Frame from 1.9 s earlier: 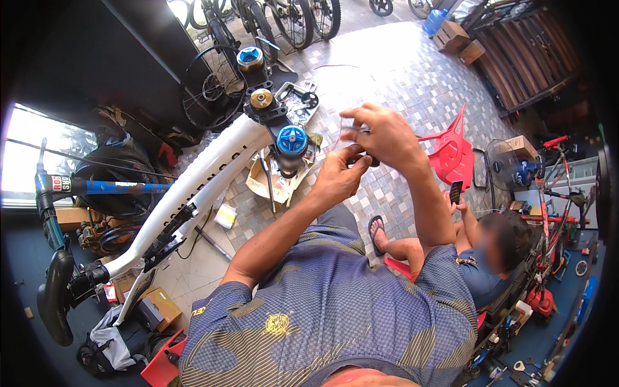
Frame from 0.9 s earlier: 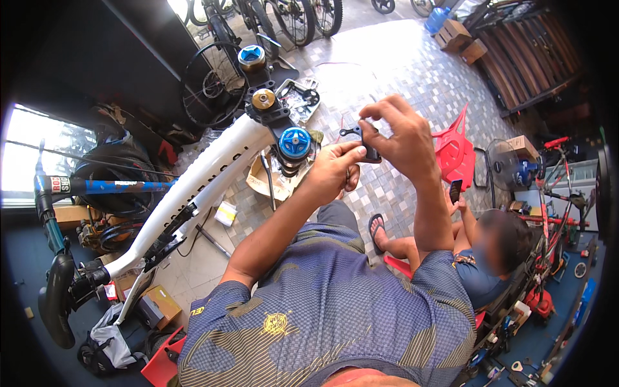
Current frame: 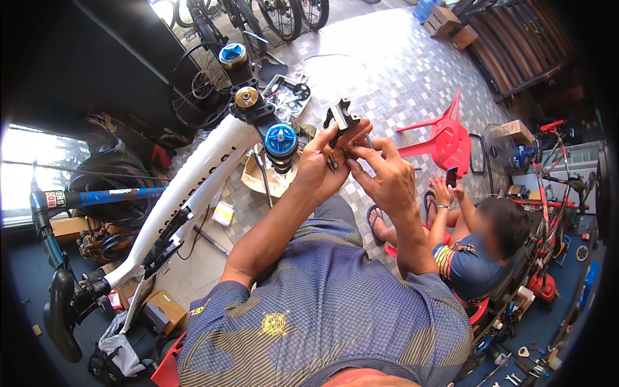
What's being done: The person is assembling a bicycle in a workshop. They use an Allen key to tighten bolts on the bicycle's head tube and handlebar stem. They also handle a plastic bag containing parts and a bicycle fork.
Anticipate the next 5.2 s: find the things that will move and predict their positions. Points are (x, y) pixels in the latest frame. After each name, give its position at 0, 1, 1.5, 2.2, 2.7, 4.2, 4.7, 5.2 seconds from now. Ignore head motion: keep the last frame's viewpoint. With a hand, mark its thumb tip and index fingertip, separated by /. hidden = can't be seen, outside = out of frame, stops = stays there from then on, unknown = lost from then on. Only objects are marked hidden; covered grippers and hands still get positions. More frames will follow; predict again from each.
black handlebar stem: (341, 118) (357, 129) (346, 151) (347, 124) (346, 117) (346, 119) (348, 121) (347, 88)
L-shaped Allen key: (369, 142) (386, 107) (337, 113) (415, 116) (364, 145) (402, 142) (387, 163) (365, 151)
left hand: (330, 125)/(356, 118) (360, 145)/(365, 144) (359, 152)/(358, 154) (340, 136)/(348, 142) (338, 124)/(360, 125) (347, 131)/(357, 132) (344, 137)/(357, 137) (302, 175)/(311, 194)
right hand: (355, 163)/(353, 150) (378, 127)/(377, 115) (345, 138)/(339, 128) (382, 102)/(379, 96) (341, 169)/(344, 154) (364, 134)/(382, 121) (359, 122)/(356, 124) (362, 87)/(357, 79)

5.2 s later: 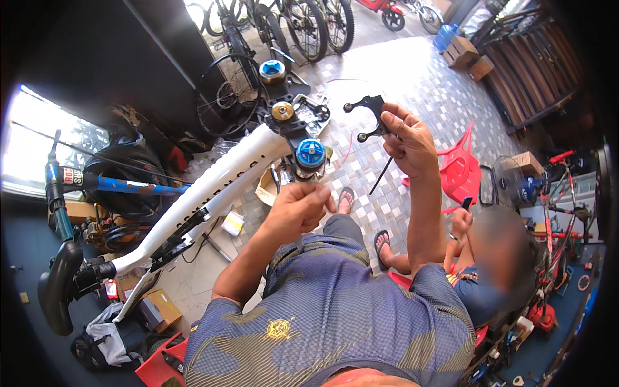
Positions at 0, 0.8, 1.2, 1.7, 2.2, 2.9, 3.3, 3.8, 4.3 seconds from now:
black handlebar stem: (371, 113) (302, 97) (301, 101) stops
L-shaped Allen key: (383, 172) (336, 154) (335, 156) (335, 157) (335, 159) (334, 158) (335, 158) (338, 157) (340, 154)
left hand: (324, 188)/(331, 207) (280, 130)/(254, 82) (289, 139)/(264, 87) (279, 135)/(266, 89) (283, 130)/(282, 102) (288, 133)/(269, 94) (292, 134)/(271, 89) (271, 100)/(270, 89) (269, 99)/(273, 89)
right hand: (385, 113)/(380, 105) (312, 92)/(309, 78) (311, 98)/(308, 84) (313, 99)/(310, 86) (313, 100)/(309, 87) (311, 100)/(310, 86) (310, 102)/(309, 89) stops

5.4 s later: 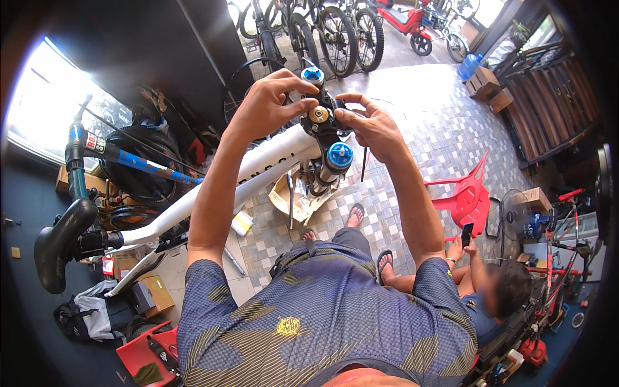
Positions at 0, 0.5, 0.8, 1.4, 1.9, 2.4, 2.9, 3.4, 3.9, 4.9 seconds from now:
L-shaped Allen key: (365, 162) (365, 156) (365, 156) (365, 155) (364, 157) (364, 157) (363, 157) (364, 157) (365, 156) (358, 111)
left hand: (312, 104)/(310, 95) (305, 97)/(315, 87) (309, 99)/(311, 93) (305, 99)/(314, 92) (309, 99)/(314, 95) (309, 100)/(310, 93) (312, 102)/(311, 94) (310, 103)/(314, 91) (318, 127)/(320, 118) (317, 128)/(319, 117)
right hand: (338, 113)/(339, 102) (337, 108)/(339, 97) (338, 107)/(339, 97) (337, 107)/(339, 97) (336, 106)/(339, 97) (337, 107)/(340, 97) (336, 107)/(339, 97) (336, 107)/(339, 97) (337, 106)/(339, 98) (337, 135)/(336, 95)

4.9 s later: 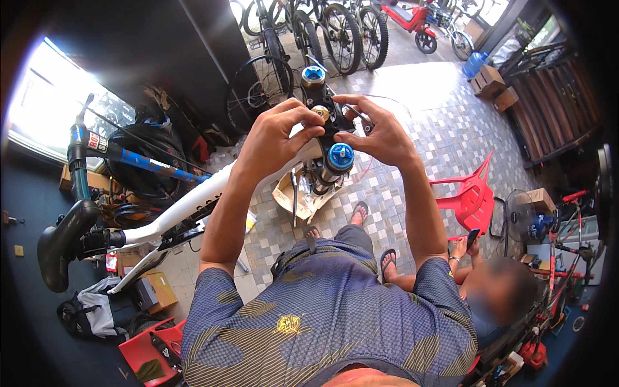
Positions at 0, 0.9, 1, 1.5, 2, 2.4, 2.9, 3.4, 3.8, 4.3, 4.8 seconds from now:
L-shaped Allen key: (360, 115) (361, 121) (361, 121) (363, 121) (406, 155) (403, 166) (402, 187) (294, 197) (288, 198) (363, 253) (443, 150)
left hand: (318, 132)/(320, 122) (320, 130)/(318, 117) (319, 133)/(318, 120) (321, 133)/(319, 121) (323, 134)/(319, 123) (324, 134)/(320, 124) (311, 144)/(317, 139) (316, 192)/(335, 190) (307, 190)/(330, 185) (298, 182)/(311, 195) (285, 152)/(300, 157)
right hand: (339, 140)/(338, 98) (341, 136)/(341, 105) (341, 137)/(341, 105) (345, 133)/(346, 102) (383, 116)/(386, 102) (389, 123)/(389, 113) (411, 147)/(395, 134) (304, 217)/(295, 210) (315, 216)/(304, 205) (390, 189)/(368, 186) (458, 152)/(434, 133)

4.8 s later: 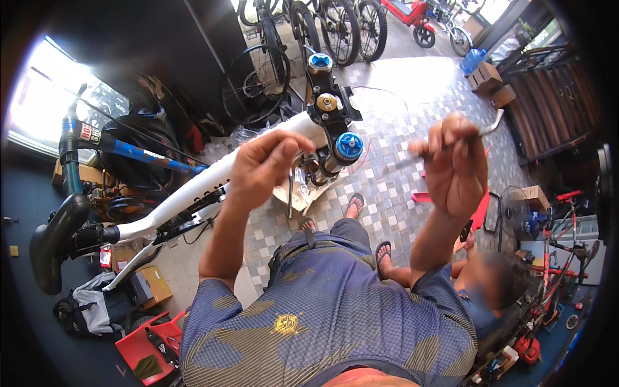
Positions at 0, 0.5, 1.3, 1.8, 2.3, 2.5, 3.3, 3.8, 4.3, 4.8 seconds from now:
L-shaped Allen key: (455, 143) (350, 25) (328, 21) (320, 21) (323, 22) (319, 28) (336, 33) (341, 36) (335, 48) (332, 50)
left hand: (292, 140)/(306, 146) (323, 60)/(325, 57) (324, 76)/(313, 68) (324, 65)/(321, 57) (325, 67)/(319, 59) (326, 69)/(323, 62) (342, 81)/(325, 74) (343, 92)/(329, 85) (336, 89)/(334, 81) (335, 93)/(328, 91)
right hand: (470, 146)/(447, 126) (351, 17)/(331, 9) (322, 36)/(305, 29) (308, 30)/(309, 29) (313, 30)/(310, 26) (317, 29)/(311, 28) (337, 31)/(326, 18) (339, 47)/(331, 37) (332, 60)/(326, 54) (324, 67)/(315, 53)

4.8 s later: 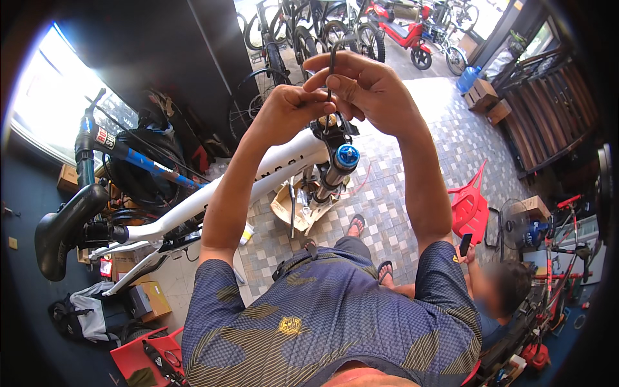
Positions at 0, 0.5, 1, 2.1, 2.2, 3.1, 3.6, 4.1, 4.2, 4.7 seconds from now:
L-shaped Allen key: (331, 73) (334, 75) (331, 77) (352, 58) (346, 60) (327, 60) (324, 77) (331, 65) (342, 73) (338, 89)
suspension fork with blue caps: (343, 160) (343, 160) (343, 160) (324, 163) (324, 164) (342, 161) (349, 161) (354, 157) stops
left hand: (334, 110)/(328, 109) (336, 110)/(324, 106) (339, 109)/(325, 107) (336, 188)/(315, 174) (337, 187)/(317, 177) (349, 179)/(334, 172) (359, 178)/(342, 172) (367, 174)/(351, 165) stops
right hand: (324, 87)/(317, 75) (325, 77)/(320, 61) (328, 69)/(323, 45) (367, 25)/(358, 18) (359, 29)/(351, 24) (322, 34)/(317, 29) (291, 27)/(318, 32) (356, 1)/(340, 15) outside/(370, 15) (364, 45)/(361, 71)

